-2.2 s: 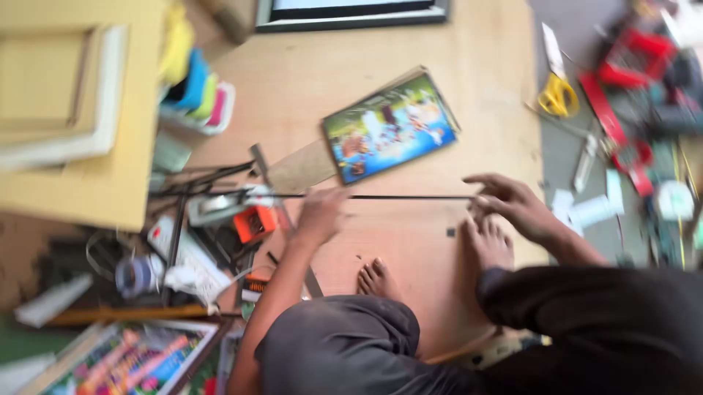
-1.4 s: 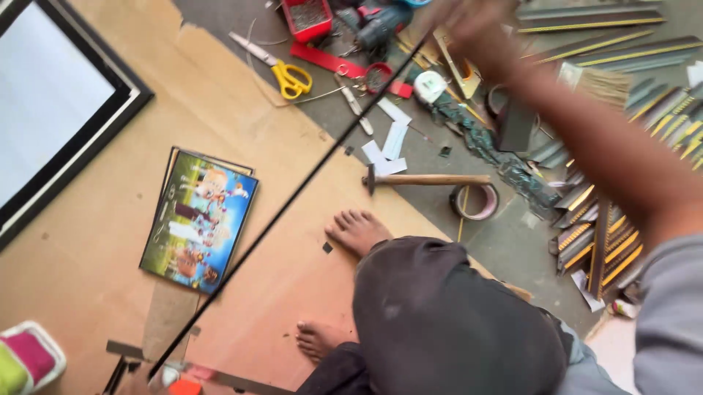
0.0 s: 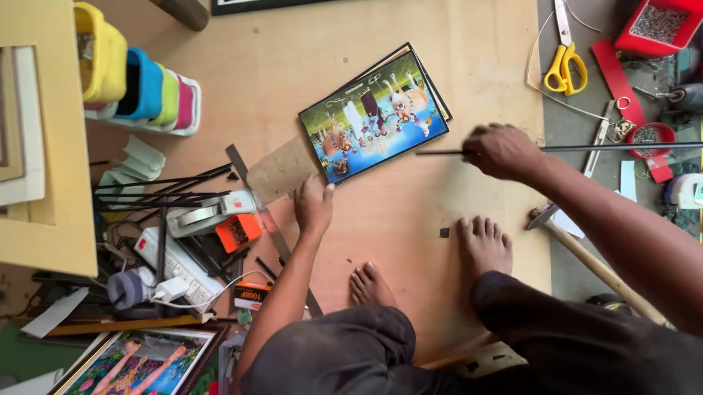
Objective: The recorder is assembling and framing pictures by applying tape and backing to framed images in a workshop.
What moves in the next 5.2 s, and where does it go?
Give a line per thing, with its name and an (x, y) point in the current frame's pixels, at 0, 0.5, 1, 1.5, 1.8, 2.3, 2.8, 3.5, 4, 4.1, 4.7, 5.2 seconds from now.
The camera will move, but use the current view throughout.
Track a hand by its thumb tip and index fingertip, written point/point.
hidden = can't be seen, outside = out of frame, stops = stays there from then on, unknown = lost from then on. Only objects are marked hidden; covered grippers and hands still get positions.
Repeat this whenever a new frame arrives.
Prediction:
blue-green picture board: (373, 117) (383, 144) (389, 176) (392, 166) (384, 167) (381, 169) (339, 186) (407, 171) (380, 177) (381, 178) (371, 147) (367, 147)
black edging strip: (566, 148) (611, 161) (531, 106) (558, 135) (535, 133) (524, 140) (433, 164) (435, 160) (420, 161) (416, 166) (401, 133) (391, 134)
left hand: (330, 188)/(314, 175) (344, 175)/(340, 172) (323, 187)/(320, 181) (319, 177)/(319, 175) (314, 177)/(315, 177) (306, 175)/(321, 183) (297, 181)/(313, 159) (314, 176)/(318, 156) (316, 176)/(321, 175) (320, 179)/(325, 181) (312, 154)/(313, 151) (306, 153)/(306, 152)
right hand: (464, 163)/(470, 157) (462, 163)/(464, 156) (553, 112)/(546, 85) (537, 144)/(533, 128) (516, 144)/(513, 131) (519, 144)/(522, 134) (378, 180)/(375, 173) (359, 183)/(335, 168) (456, 150)/(453, 146) (471, 160)/(468, 151) (482, 116)/(481, 114) (460, 128)/(457, 123)

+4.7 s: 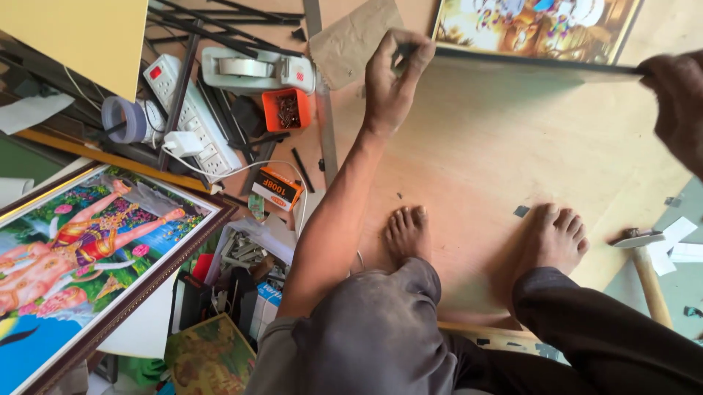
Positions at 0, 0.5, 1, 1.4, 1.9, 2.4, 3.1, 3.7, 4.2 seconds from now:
blue-green picture board: (527, 68) (519, 68) (560, 61) (506, 30) (500, 31) (491, 41) (498, 32) (511, 32) (520, 31)
black edging strip: (549, 65) (550, 60) outside outside (698, 20) (658, 29) (523, 19) (528, 18) (529, 17)
yellow-handled scissors: outside outside outside outside outside outside (638, 115) (686, 102) outside
left hand: (429, 48)/(426, 44) (419, 44)/(414, 43) (574, 8)/outside (641, 4)/outside (659, 25)/(682, 6) (643, 32)/(655, 20) (670, 18)/(671, 7) (674, 28)/(686, 15) outside
right hand: (650, 82)/(651, 79) (644, 88)/(643, 80) (630, 47)/(621, 37) (643, 46)/(634, 35) outside outside (594, 166)/(582, 136) (630, 132)/(639, 119) outside

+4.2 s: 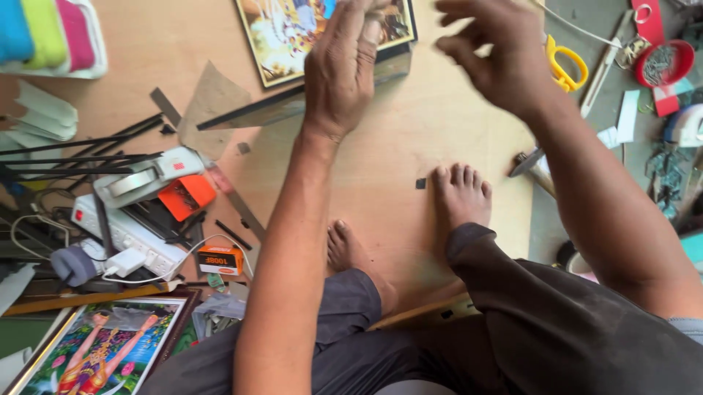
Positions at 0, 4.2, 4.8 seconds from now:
blue-green picture board: (286, 108) (324, 94) (325, 94)
black edging strip: (286, 95) (319, 91) (314, 92)
left hand: (372, 21)/outside (301, 109)/(294, 95) (304, 105)/(293, 93)
right hand: (445, 45)/(443, 19) outside outside

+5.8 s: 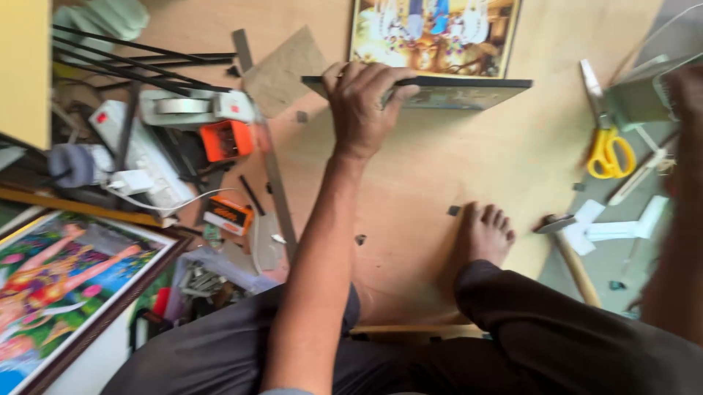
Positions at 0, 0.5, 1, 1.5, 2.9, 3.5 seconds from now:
blue-green picture board: (434, 94) (417, 90) (410, 94) (411, 93) (429, 91) (507, 65)
black edging strip: (423, 81) (415, 76) (410, 81) (410, 79) (428, 77) (502, 47)
left hand: (418, 89)/(409, 74) (410, 78)/(405, 67) (409, 82)/(405, 71) (409, 80)/(399, 67) (422, 79)/(420, 78) (462, 56)/(455, 47)
right hand: (646, 106)/(650, 108) (440, 71)/(438, 67) (427, 76)/(425, 74) (423, 80)/(419, 78) (445, 94)/(425, 78) (647, 234)/(691, 217)

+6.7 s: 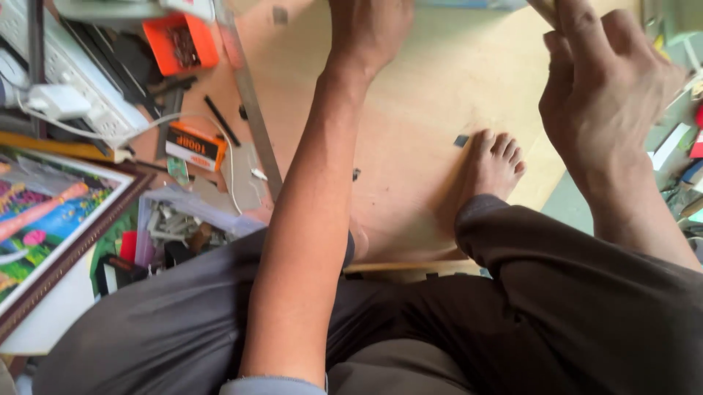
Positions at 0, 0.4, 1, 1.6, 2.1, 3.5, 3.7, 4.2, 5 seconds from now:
blue-green picture board: hidden (456, 8) outside outside outside (476, 2) (477, 2) outside outside
wooden-handled hammer: (555, 13) (582, 6) outside hidden hidden (560, 228) stops
right hand: (579, 46)/(569, 4) (563, 36)/outside outside outside outside outside outside outside outside

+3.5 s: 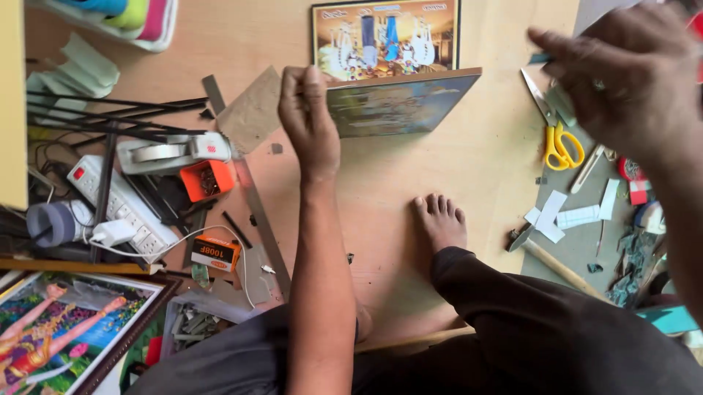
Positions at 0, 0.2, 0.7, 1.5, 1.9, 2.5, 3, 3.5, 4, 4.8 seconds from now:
blue-green picture board: (398, 104) (394, 108) (367, 114) (438, 93) (372, 109) (336, 122) (471, 107) (462, 100) (360, 107) (346, 122)
black edging strip: (544, 58) (626, 68) (528, 77) (440, 81) (451, 72) (473, 85) (503, 63) (478, 46) (494, 70) (490, 80)
yellow-handled scissors: (555, 129) (555, 129) (555, 129) (555, 129) (555, 129) (555, 129) (555, 129) (555, 129) (575, 135) (494, 142)
left hand: (307, 73)/(320, 87) (306, 74)/(320, 90) (286, 84)/(315, 67) (296, 80)/(320, 54) (275, 83)/(275, 41) (463, 59)/(484, 24) (485, 72)/(511, 55) (480, 53)/(495, 38) (489, 74)/(492, 60) (489, 77)/(482, 74)
right hand: (552, 68)/(536, 39) (496, 79)/(487, 57) (417, 86)/(406, 74) (320, 100)/(314, 89) (449, 73)/(438, 68) (486, 93)/(469, 91) (647, 157)/(670, 138) (597, 213)/(600, 210) (569, 167)/(585, 152) (476, 195)/(474, 154)

